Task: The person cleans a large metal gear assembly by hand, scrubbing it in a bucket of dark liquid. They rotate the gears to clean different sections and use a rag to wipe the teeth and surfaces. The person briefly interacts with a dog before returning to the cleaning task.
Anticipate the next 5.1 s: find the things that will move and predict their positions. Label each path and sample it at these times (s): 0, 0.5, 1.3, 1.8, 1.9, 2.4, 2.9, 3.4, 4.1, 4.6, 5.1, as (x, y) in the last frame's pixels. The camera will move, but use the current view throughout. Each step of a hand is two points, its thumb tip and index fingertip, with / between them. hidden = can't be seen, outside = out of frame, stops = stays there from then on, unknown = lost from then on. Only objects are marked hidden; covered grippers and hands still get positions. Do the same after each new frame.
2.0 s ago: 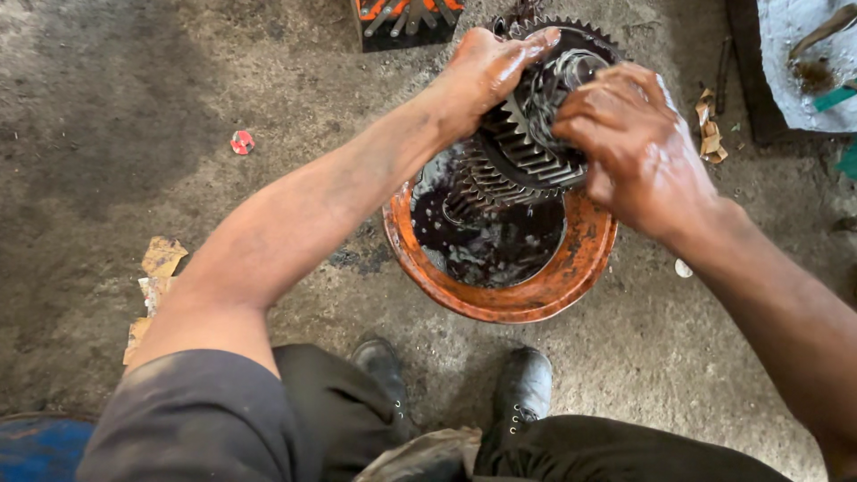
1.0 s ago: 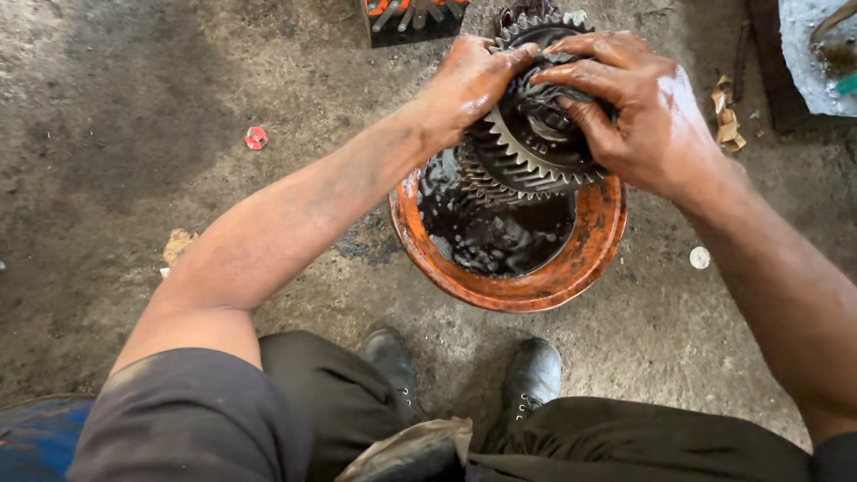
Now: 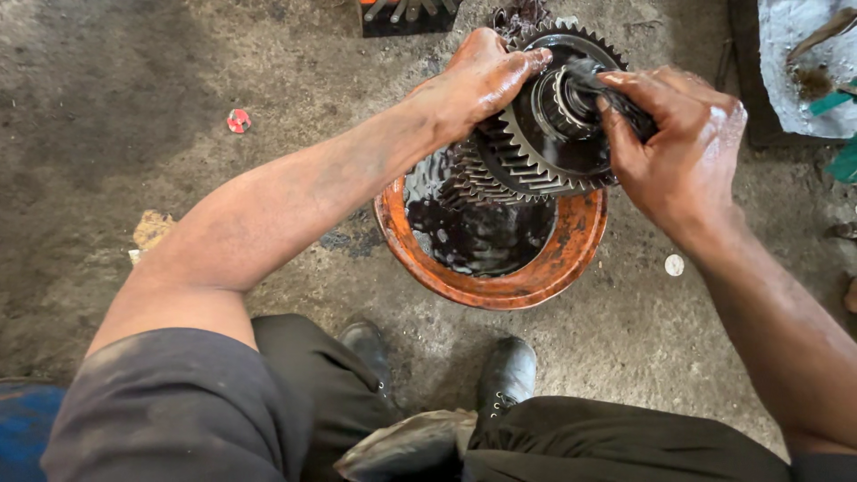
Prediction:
dark oil-soaked rag: (616, 99) (586, 124) (573, 91) (632, 83) (648, 89) (619, 67) (596, 123) (648, 137) (656, 102) (654, 115) (683, 126)
left hand: (548, 54)/(512, 93) (548, 55)/(516, 93) (533, 64)/(526, 81) (549, 57)/(509, 95) (545, 56)/(514, 91) (545, 60)/(529, 93) (549, 59)/(526, 87) (548, 62)/(525, 85) (550, 65)/(522, 77) (555, 69)/(531, 84) (549, 60)/(540, 69)
right hand: (608, 98)/(607, 80) (586, 145)/(563, 139) (560, 102)/(559, 79) (614, 74)/(609, 67) (624, 79)/(634, 54) (592, 74)/(594, 57) (578, 110)/(583, 85) (617, 119)/(640, 95) (598, 113)/(610, 78) (594, 134)/(600, 89) (690, 81)/(689, 84)

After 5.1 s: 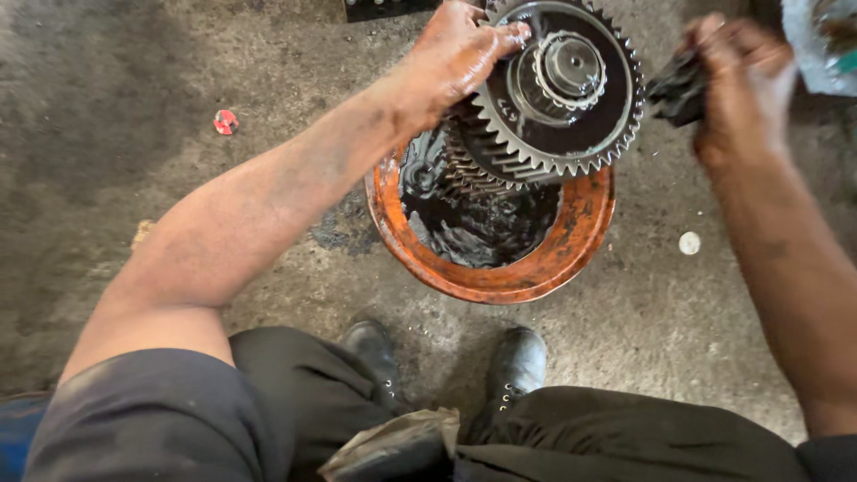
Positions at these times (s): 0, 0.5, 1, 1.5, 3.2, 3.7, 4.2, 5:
dark oil-soaked rag: (680, 88) (517, 213) hidden hidden hidden hidden hidden (689, 73)
left hand: (528, 25)/(521, 36) (538, 28)/(530, 34) (540, 27)/(533, 26) (536, 22)/(515, 3) (527, 21)/(518, 32) (520, 17)/(513, 21) (522, 21)/(515, 24) (526, 29)/(519, 31)
right hand: (687, 37)/(685, 41) (530, 224)/(515, 209) (553, 234)/(527, 207) (541, 204)/(536, 202) unknown

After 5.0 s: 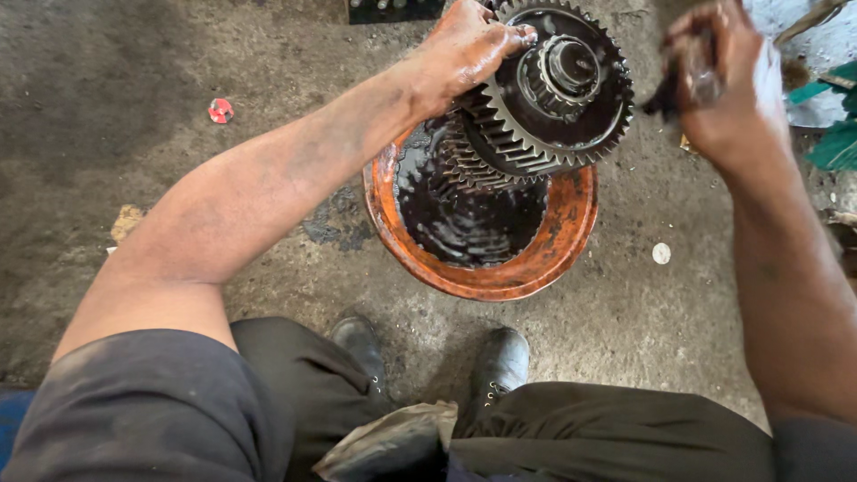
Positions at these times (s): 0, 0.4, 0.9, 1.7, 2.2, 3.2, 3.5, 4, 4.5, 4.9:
dark oil-soaked rag: (680, 83) (596, 176) hidden hidden hidden hidden hidden hidden hidden hidden
left hand: (531, 33)/(523, 36) (530, 30)/(515, 20) (537, 31)/(516, 21) (538, 38)/(539, 50) (549, 41)/(528, 48) (543, 42)/(546, 47) (545, 39)/(550, 45) (546, 42)/(542, 56) (545, 46)/(544, 58) (549, 38)/(542, 38)
right hand: (682, 45)/(674, 50) (584, 149)/(574, 150) (671, 48)/(688, 32) (569, 125)/(549, 60) (575, 112)/(589, 38) (572, 113)/(587, 39) (593, 132)/(555, 51) (593, 66)/(618, 70) (584, 60)/(626, 81) (577, 125)/(580, 42)

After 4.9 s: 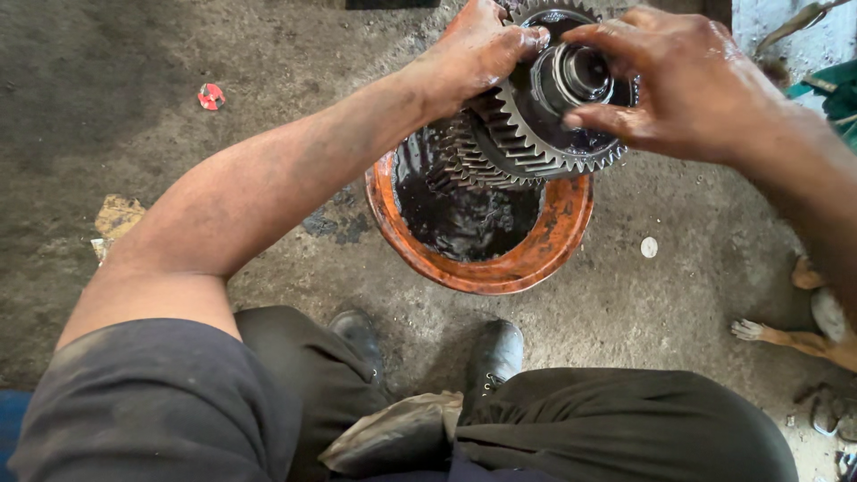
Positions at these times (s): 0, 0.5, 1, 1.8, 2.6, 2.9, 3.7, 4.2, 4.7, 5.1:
large metal gear shaft assembly: (554, 99) (555, 90) (551, 86) (545, 88) (564, 101) (564, 95) (531, 107) (536, 85) stops
dark oil-soaked rag: hidden hidden hidden hidden hidden (515, 214) (543, 58) (562, 95) (669, 123) (573, 160)
left hand: (544, 33)/(537, 33) (542, 24)/(537, 20) (535, 21)/(529, 14) (533, 21)/(521, 13) (552, 44)/(539, 58) (548, 39)/(540, 53) (522, 43)/(511, 51) (523, 59)/(509, 60) (508, 68)/(493, 61) (514, 68)/(501, 59)
right hand: (573, 122)/(576, 37) (562, 113)/(571, 25) (559, 102)/(577, 33) (556, 181)/(563, 160) (522, 234)/(507, 207) (523, 232)/(512, 209) (560, 100)/(548, 56) (608, 109)/(578, 110) (658, 137)/(667, 112) (571, 171)/(573, 150)

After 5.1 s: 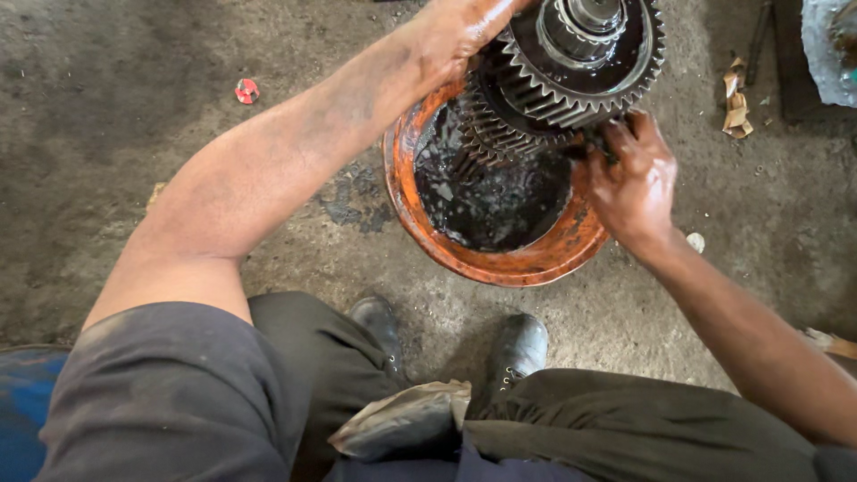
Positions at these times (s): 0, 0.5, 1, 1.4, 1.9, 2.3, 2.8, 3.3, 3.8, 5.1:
large metal gear shaft assembly: (565, 59) (575, 74) (580, 75) (586, 74) (586, 66) (595, 68) (602, 62) outside outside outside
dark oil-soaked rag: (599, 141) (560, 201) hidden hidden hidden hidden hidden hidden hidden hidden
left hand: (533, 42)/(520, 34) (517, 67)/(505, 48) (514, 71)/(505, 48) (551, 51)/(542, 31) (571, 9)/outside (584, 5)/outside outside/(559, 8) outside outside outside
right hand: (596, 153)/(598, 130) (556, 216)/(556, 192) (570, 190)/(557, 184) (595, 163)/(578, 165) (681, 17)/(656, 22) (661, 2)/(641, 15) outside/(646, 13) outside outside outside/(586, 20)

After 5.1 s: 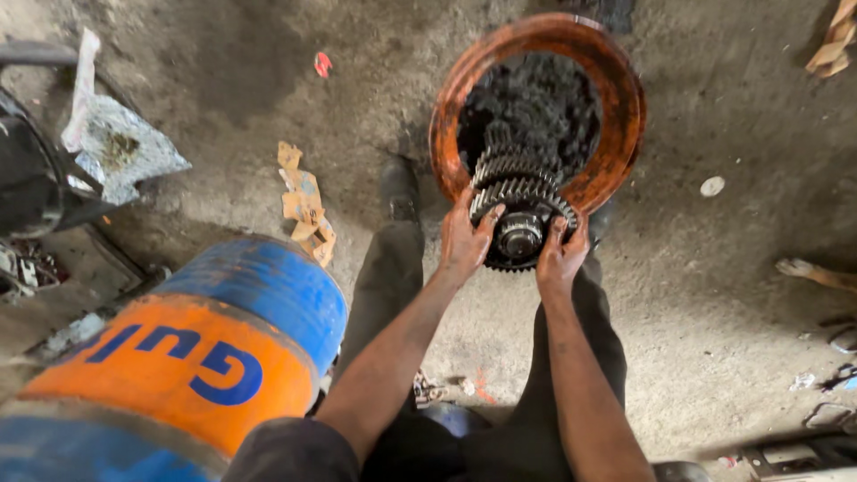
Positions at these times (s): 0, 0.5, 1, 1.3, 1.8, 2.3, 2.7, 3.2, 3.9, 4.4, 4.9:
large metal gear shaft assembly: (517, 212) (520, 214) (529, 205) (528, 200) (526, 190) (531, 192) (529, 187) (523, 185) (551, 178) (551, 178) (544, 172)
left hand: (499, 204)/(485, 187) (501, 186)/(484, 175) (500, 176)/(490, 160) (498, 166)/(495, 150) (497, 156)/(497, 135) (506, 158)/(488, 140) (493, 190)/(468, 162) (499, 215)/(482, 195) (522, 217)/(478, 183) (526, 218)/(484, 180) (533, 216)/(507, 189)
right hand: (558, 213)/(566, 202) (561, 206)/(560, 202) (571, 195)/(576, 179) (564, 196)/(573, 178) (552, 205)/(581, 197) (545, 217)/(582, 204) (543, 216)/(569, 195) (539, 221)/(561, 196) (568, 217)/(573, 199) (610, 215)/(583, 212) (536, 207)/(506, 203)

